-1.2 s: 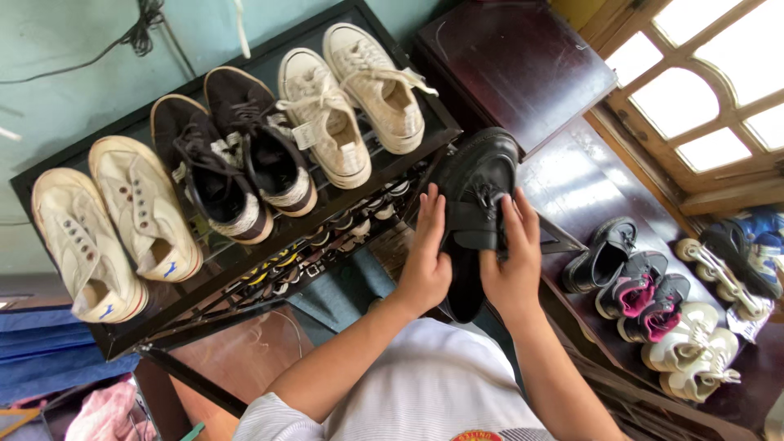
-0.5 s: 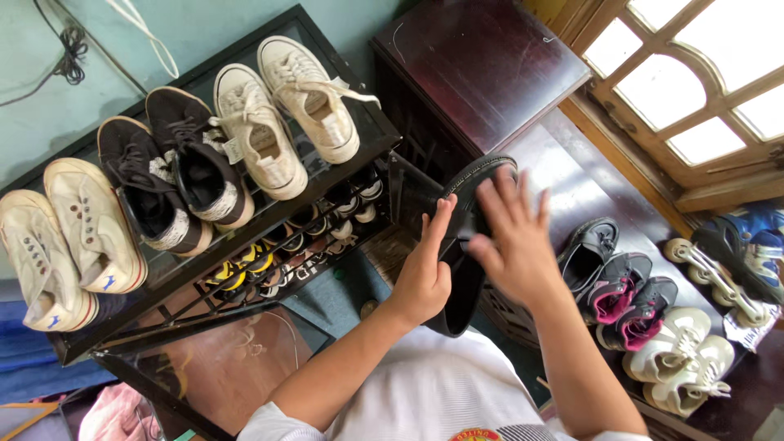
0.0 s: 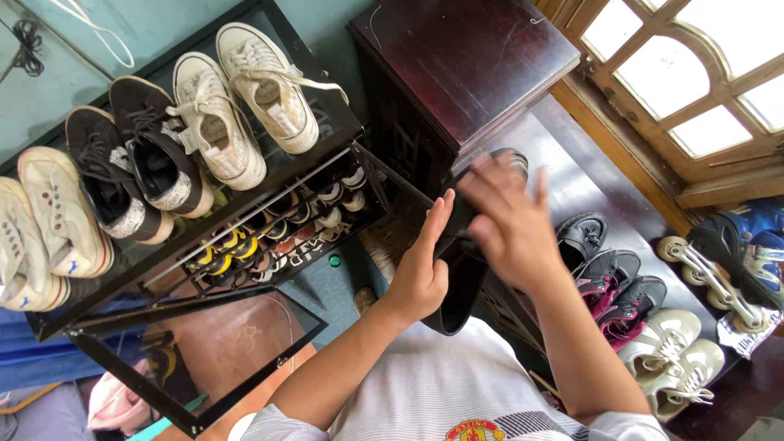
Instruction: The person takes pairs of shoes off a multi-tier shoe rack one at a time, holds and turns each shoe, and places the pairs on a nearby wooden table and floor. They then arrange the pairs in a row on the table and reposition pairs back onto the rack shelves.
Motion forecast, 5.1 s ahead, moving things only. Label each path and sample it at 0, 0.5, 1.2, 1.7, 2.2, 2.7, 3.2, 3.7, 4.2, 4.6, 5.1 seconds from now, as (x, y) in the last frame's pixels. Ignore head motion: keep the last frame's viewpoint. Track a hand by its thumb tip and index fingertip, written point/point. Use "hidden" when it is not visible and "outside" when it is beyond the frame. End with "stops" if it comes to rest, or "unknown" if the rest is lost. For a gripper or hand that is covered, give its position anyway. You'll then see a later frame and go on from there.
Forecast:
black tassel loafer: (467, 240) (473, 233) (449, 210) (451, 237) (429, 276) (480, 279) (476, 237) (514, 228) (600, 241) (550, 238) (541, 229)
left hand: (437, 261)/(442, 197) (441, 260)/(442, 193) (406, 244)/(399, 183) (403, 261)/(418, 202) (435, 286)/(461, 231) (437, 331)/(445, 252) (429, 244)/(443, 209) (468, 233)/(484, 199) (535, 228)/(540, 205) (494, 213)/(489, 190) (486, 215)/(485, 195)
right hand: (468, 223)/(464, 182) (481, 234)/(495, 176) (451, 249)/(504, 177) (471, 263)/(482, 196) (448, 293)/(452, 241) (493, 307)/(518, 259) (429, 298)/(501, 273) (487, 294)/(511, 274) (589, 289)/(596, 287) (551, 261)/(557, 260) (535, 245)/(540, 248)

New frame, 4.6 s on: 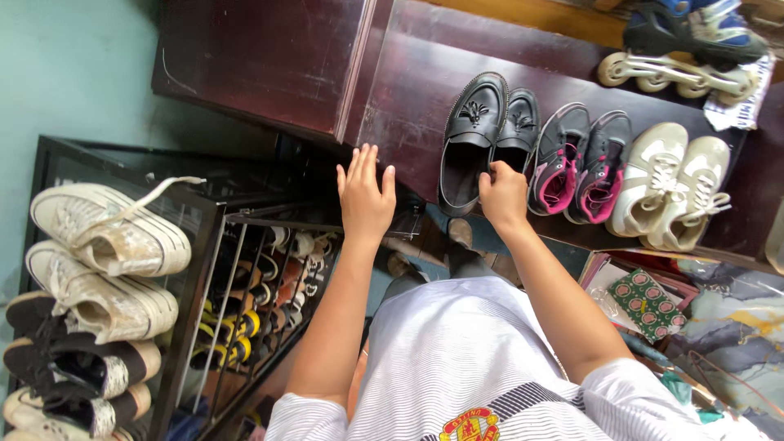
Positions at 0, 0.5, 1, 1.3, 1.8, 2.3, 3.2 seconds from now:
black tassel loafer: (473, 141) (464, 135) (459, 134) (450, 130) stops
left hand: (390, 169)/(373, 148) (379, 180)/(367, 161) (364, 180)/(354, 164) (335, 214)/(321, 198) (226, 312)/(198, 307) (148, 366)/(96, 377) (79, 267)/(26, 268)
right hand: (482, 168)/(488, 162) (463, 158)/(471, 157) (457, 157)/(479, 122) (448, 160)/(462, 118) (330, 225)/(311, 183) (241, 286)/(204, 251) (128, 213)/(87, 163)

